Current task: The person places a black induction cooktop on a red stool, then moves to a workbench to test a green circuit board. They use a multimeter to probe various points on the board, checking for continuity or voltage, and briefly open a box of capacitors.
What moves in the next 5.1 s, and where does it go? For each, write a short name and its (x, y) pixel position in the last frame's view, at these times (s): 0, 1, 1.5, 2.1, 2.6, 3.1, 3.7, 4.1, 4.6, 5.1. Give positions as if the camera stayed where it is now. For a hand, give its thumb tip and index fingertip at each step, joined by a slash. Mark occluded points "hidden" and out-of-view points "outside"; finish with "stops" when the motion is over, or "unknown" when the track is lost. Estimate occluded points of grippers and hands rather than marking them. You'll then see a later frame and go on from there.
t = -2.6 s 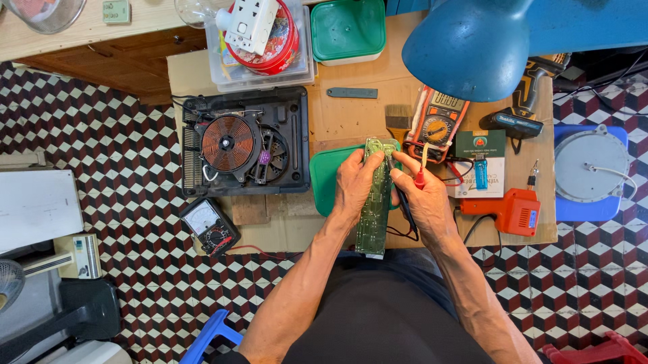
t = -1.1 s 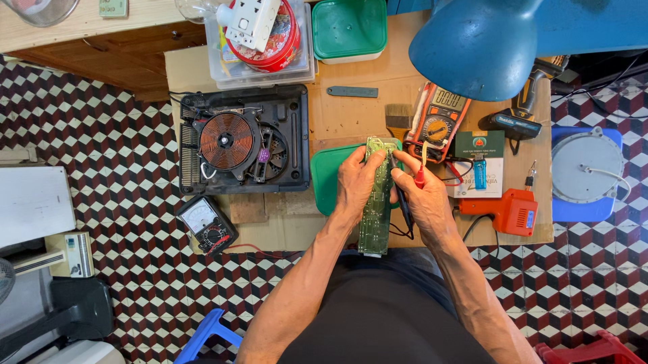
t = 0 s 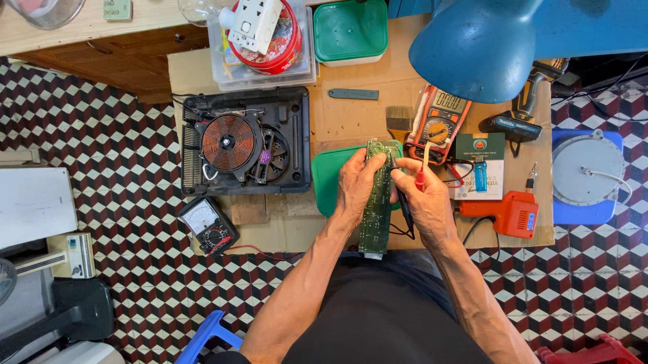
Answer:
long green circuit board with red display side: (379, 198) (362, 197) (361, 189) (355, 192) (344, 185) (337, 189) stops
black multimeter probe: (402, 198) (399, 200) (407, 208) (413, 212) (399, 217) (365, 223) (369, 252) (305, 197) (329, 163) (346, 166)
red multimeter probe: (420, 180) (417, 182) (428, 190) (438, 196) (443, 208) (410, 218) (410, 247) (431, 196) (443, 208) (426, 179)
left hand: (380, 154)/(387, 154) (379, 156)/(372, 150) (381, 160)/(380, 152) (382, 160)/(386, 158) (382, 166)/(376, 152) (368, 217)/(383, 186) (358, 256)/(386, 227) (333, 200)/(334, 186) (357, 161)/(356, 154) (374, 164)/(367, 155)
right hand: (396, 172)/(393, 161) (393, 175)/(388, 160) (404, 185)/(402, 169) (414, 191)/(412, 174) (416, 197)/(404, 180) (384, 223)/(380, 208) (392, 227)/(382, 240) (447, 174)/(424, 161) (471, 185)/(444, 166) (409, 176)/(409, 162)

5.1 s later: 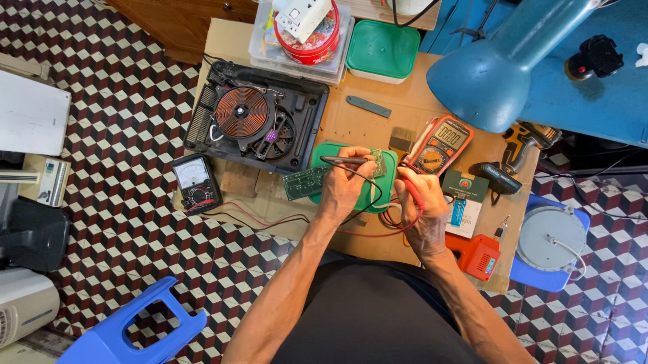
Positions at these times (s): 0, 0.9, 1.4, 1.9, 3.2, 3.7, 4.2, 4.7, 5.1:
long green circuit board with red display side: (330, 177) (330, 177) (330, 177) (330, 177) (327, 175) (326, 177) (326, 176) (338, 170) (345, 171)
black multimeter probe: (345, 160) (344, 161) (346, 161) (349, 161) (349, 154) (343, 152) (345, 154) (359, 152) (368, 154)
red multimeter probe: (413, 191) (414, 187) (415, 187) (417, 187) (414, 180) (416, 176) (422, 172) (438, 184) (442, 186)
left hand: (370, 165)/(367, 156) (368, 162)/(366, 156) (370, 163)/(367, 157) (370, 163)/(368, 158) (369, 160)/(363, 156) (365, 158)/(360, 154) (368, 161)/(363, 157) (380, 164)/(377, 158) (389, 164)/(385, 158)
right hand: (400, 184)/(403, 171) (399, 173)/(398, 170) (399, 174)/(400, 171) (401, 174)/(400, 172) (398, 170)/(398, 169) (390, 166)/(390, 162) (391, 165)/(391, 165) (404, 168)/(405, 167) (410, 168)/(411, 167)

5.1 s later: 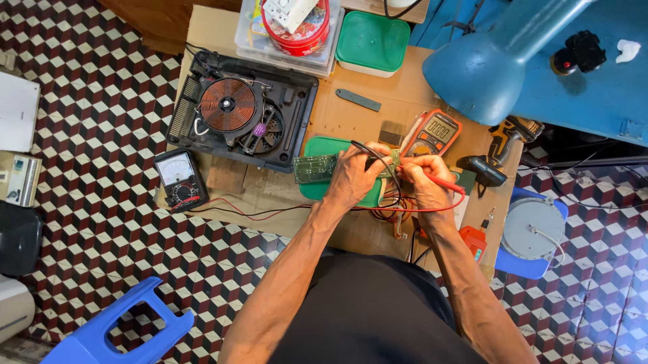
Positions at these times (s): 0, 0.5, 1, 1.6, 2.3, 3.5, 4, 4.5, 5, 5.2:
black multimeter probe: (368, 150) (362, 150) (363, 151) (363, 152) (360, 155) (376, 154) (377, 155) (379, 153) stops
red multimeter probe: (440, 181) (438, 182) (437, 182) (439, 180) (434, 180) (456, 177) (461, 175) (464, 174) stops
left hand: (389, 159)/(384, 153) (386, 160)/(384, 154) (386, 160)/(384, 154) (386, 161)/(384, 155) (383, 162)/(381, 156) (393, 166)/(392, 161) (396, 168)/(396, 162) stops
right hand: (409, 164)/(409, 163) (409, 166)/(410, 165) (408, 165)/(409, 165) (407, 164)/(407, 166) (403, 166)/(404, 169) (417, 166)/(419, 164) (422, 164)/(422, 160) (424, 162)/(423, 159) stops

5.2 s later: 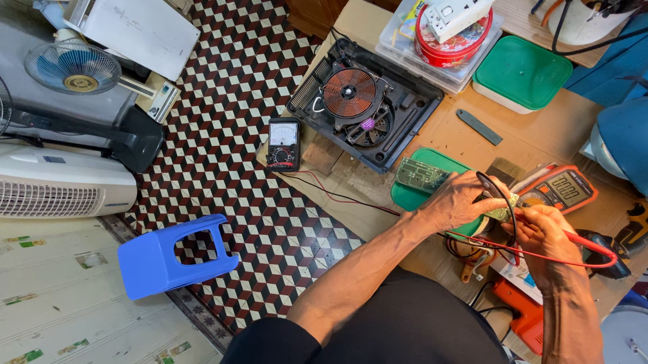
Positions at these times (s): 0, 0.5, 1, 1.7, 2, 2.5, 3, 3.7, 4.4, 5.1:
black multimeter probe: (489, 184) (482, 181) (473, 176) (476, 180) (475, 180) (478, 183) (477, 182) (434, 172) (421, 191) (399, 216)
red multimeter probe: (581, 241) (571, 237) (554, 228) (556, 230) (558, 232) (544, 233) (543, 230) (552, 236) (553, 253) (517, 271)
left hand: (503, 205)/(505, 201) (496, 201)/(497, 194) (489, 195)/(491, 188) (497, 198)/(497, 191) (495, 199)/(497, 192) (499, 198)/(498, 191) (499, 199)/(498, 193) (460, 179)/(459, 173) (445, 193)/(447, 186) (424, 217)/(428, 208)
right hand: (533, 212)/(530, 210) (525, 207)/(522, 205) (514, 203)/(514, 201) (516, 204)/(513, 205) (518, 203)/(516, 204) (511, 205)/(507, 207) (513, 205)/(510, 207) (518, 205)/(515, 209) (544, 215)/(526, 213) (506, 245)/(512, 228)

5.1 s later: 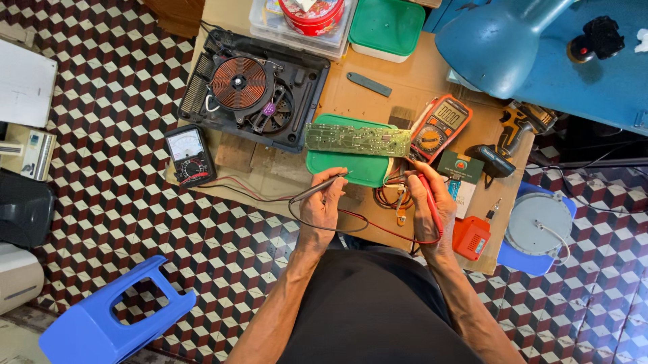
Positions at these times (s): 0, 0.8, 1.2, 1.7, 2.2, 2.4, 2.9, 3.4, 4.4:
long green circuit board with red display side: (357, 141) (343, 140) (343, 145) (341, 147) (328, 151) (327, 152) (328, 152) (331, 153) (364, 156)
black multimeter probe: (317, 188) (263, 137) (259, 132) (233, 145) (222, 154) (221, 155) (223, 156) (222, 153) (265, 151)
red multimeter probe: (430, 200) (421, 179) (419, 162) (426, 193) (419, 202) (418, 203) (418, 204) (421, 210) (442, 210)
left hand: (339, 181)/(341, 171) (295, 137)/(302, 135) (285, 133)/(295, 141) (252, 137)/(273, 137) (239, 145)/(258, 146) (239, 148)/(256, 148) (241, 149)/(260, 149) (243, 144)/(262, 145) (284, 146)/(304, 147)
right hand: (415, 181)/(417, 164) (410, 158)/(416, 149) (401, 145)/(407, 139) (410, 163)/(419, 155) (399, 177)/(419, 163) (397, 179)/(418, 165) (397, 180)/(418, 166) (402, 184)/(419, 169) (421, 187)/(444, 174)

